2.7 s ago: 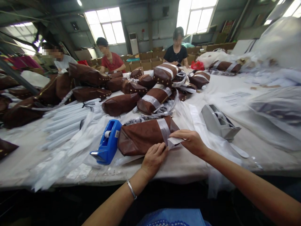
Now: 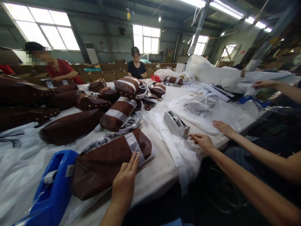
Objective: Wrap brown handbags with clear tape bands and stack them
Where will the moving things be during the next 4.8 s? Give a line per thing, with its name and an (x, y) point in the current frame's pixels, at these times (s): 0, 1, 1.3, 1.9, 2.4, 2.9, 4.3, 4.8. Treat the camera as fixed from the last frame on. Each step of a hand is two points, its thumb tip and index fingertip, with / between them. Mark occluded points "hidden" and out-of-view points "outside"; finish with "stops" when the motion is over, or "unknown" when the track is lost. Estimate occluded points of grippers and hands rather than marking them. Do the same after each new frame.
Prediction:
brown leather handbag: (111, 163) (114, 161) (114, 161) (109, 162) (115, 162) (115, 161) (112, 155) (106, 148)
translucent plastic strip: (135, 148) (133, 150) (133, 151) (132, 150) (130, 155) (132, 153) stops
translucent plastic strip: hidden hidden hidden hidden hidden hidden (166, 153) (154, 170)
piece of clear tape: (189, 136) (131, 145) (131, 144) hidden hidden hidden hidden hidden
left hand: (127, 173)/(139, 154) (129, 164)/(138, 155) (130, 164)/(138, 155) (132, 174)/(138, 163) (98, 196)/(107, 179) (99, 197)/(108, 180) (104, 186)/(107, 174) (95, 179)/(92, 167)
right hand: (191, 135)/(191, 138) (129, 143)/(131, 140) (128, 140)/(132, 132) (129, 152)/(123, 140) (135, 159)/(133, 159) (124, 178)/(123, 175) (164, 165)/(161, 167) (147, 168)/(149, 152)

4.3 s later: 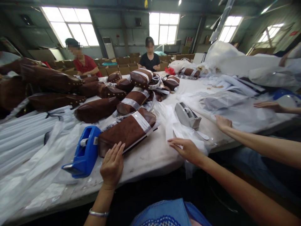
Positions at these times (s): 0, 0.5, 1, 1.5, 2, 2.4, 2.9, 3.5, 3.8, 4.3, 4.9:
brown leather handbag: (127, 132) (123, 126) (121, 119) (118, 117) (117, 116) (118, 116) (133, 133) (135, 135) (136, 136) stops
translucent plastic strip: (173, 135) (162, 150) (157, 141) (147, 131) (132, 145) (130, 149) (130, 166) (120, 126) (114, 127) (116, 129) (118, 128)
left hand: (121, 154)/(124, 144) (115, 147)/(113, 136) (113, 142)/(107, 132) (110, 141)/(102, 131) (108, 139)/(100, 130) (109, 139)/(102, 130) (123, 155)/(130, 146) (129, 158)/(134, 152) stops
right hand: (171, 145)/(168, 147) (155, 149)/(158, 136) (154, 149)/(155, 138) (141, 144)/(143, 134) (125, 151)/(125, 138) (124, 152)/(124, 139) (137, 152)/(130, 152) (125, 125)/(124, 129) (121, 129)/(121, 132) (125, 129)/(122, 133) (121, 131)/(122, 133)

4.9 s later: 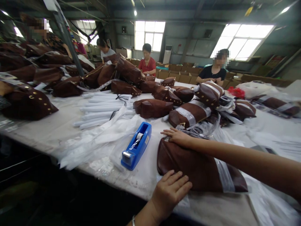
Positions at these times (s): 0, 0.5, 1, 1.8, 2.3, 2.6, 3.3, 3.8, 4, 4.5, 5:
brown leather handbag: (198, 167) (199, 166) (199, 166) (199, 166) (198, 166) (200, 167) (206, 166) (206, 167) (207, 167) stops
translucent plastic strip: (167, 137) (169, 136) (169, 137) (169, 136) (172, 136) (178, 137) (181, 159) (178, 161) (180, 161) (179, 157) (183, 161)
right hand: (169, 141)/(169, 144) (171, 139)/(170, 140) (178, 143)/(174, 145) (172, 140)/(171, 141) (174, 133)/(171, 132) (180, 129)/(178, 126) (181, 167)/(179, 149) (184, 162)/(180, 147) (194, 179)/(182, 162) (191, 182)/(179, 175) (195, 187)/(187, 182)

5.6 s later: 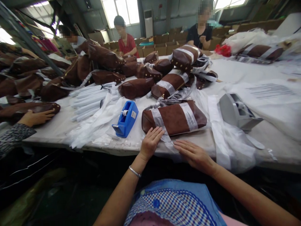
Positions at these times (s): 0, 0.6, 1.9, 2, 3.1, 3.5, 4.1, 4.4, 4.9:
piece of clear tape: hidden hidden hidden hidden hidden hidden hidden (254, 130) (269, 131)
left hand: (159, 137)/(165, 131) (158, 137)/(164, 130) (158, 140)/(164, 134) (157, 141)/(163, 136) (157, 132)/(160, 125) (157, 130)/(158, 122) stops
right hand: (184, 152)/(173, 146) (172, 161)/(164, 160) (179, 143)/(170, 142) (174, 137)/(167, 135) (159, 110)/(160, 108) (249, 106)/(248, 108) (269, 106)/(269, 108) (264, 125)/(258, 128) (283, 135)/(267, 135)

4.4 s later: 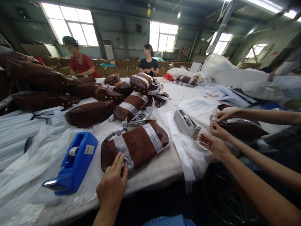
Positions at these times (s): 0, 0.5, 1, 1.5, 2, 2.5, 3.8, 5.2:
brown leather handbag: (135, 146) (134, 145) (140, 143) (151, 143) (150, 144) (147, 147) (160, 62) (167, 81)
brown leather handbag: (91, 114) (91, 114) (91, 114) (91, 114) (91, 114) (91, 114) (91, 114) (77, 88)
piece of clear tape: (199, 138) (206, 138) (134, 161) (118, 150) hidden hidden hidden hidden
left hand: (123, 164)/(123, 151) (124, 164)/(122, 151) (123, 165)/(116, 151) (122, 166)/(118, 154) (122, 167)/(120, 154) (107, 159)/(101, 153) (75, 134)/(81, 132) (57, 82)/(56, 76)
right hand: (202, 133)/(200, 135) (213, 140)/(206, 141) (135, 157)/(138, 157) (120, 147)/(120, 144) (112, 129)/(110, 126) (153, 125)/(155, 119) (166, 61)/(160, 63) (135, 128)/(135, 121)

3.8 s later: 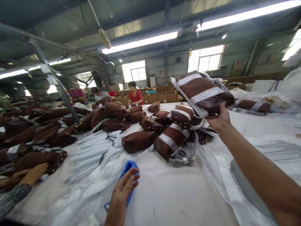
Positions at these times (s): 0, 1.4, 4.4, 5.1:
brown leather handbag: (205, 94) (216, 113) stops
brown leather handbag: (139, 141) (136, 130) (165, 200) (174, 202)
left hand: (133, 176)/(134, 169) (128, 130)/(128, 124) outside (175, 212)/(179, 197)
right hand: (216, 106)/(207, 106) (178, 179)/(177, 167) outside outside

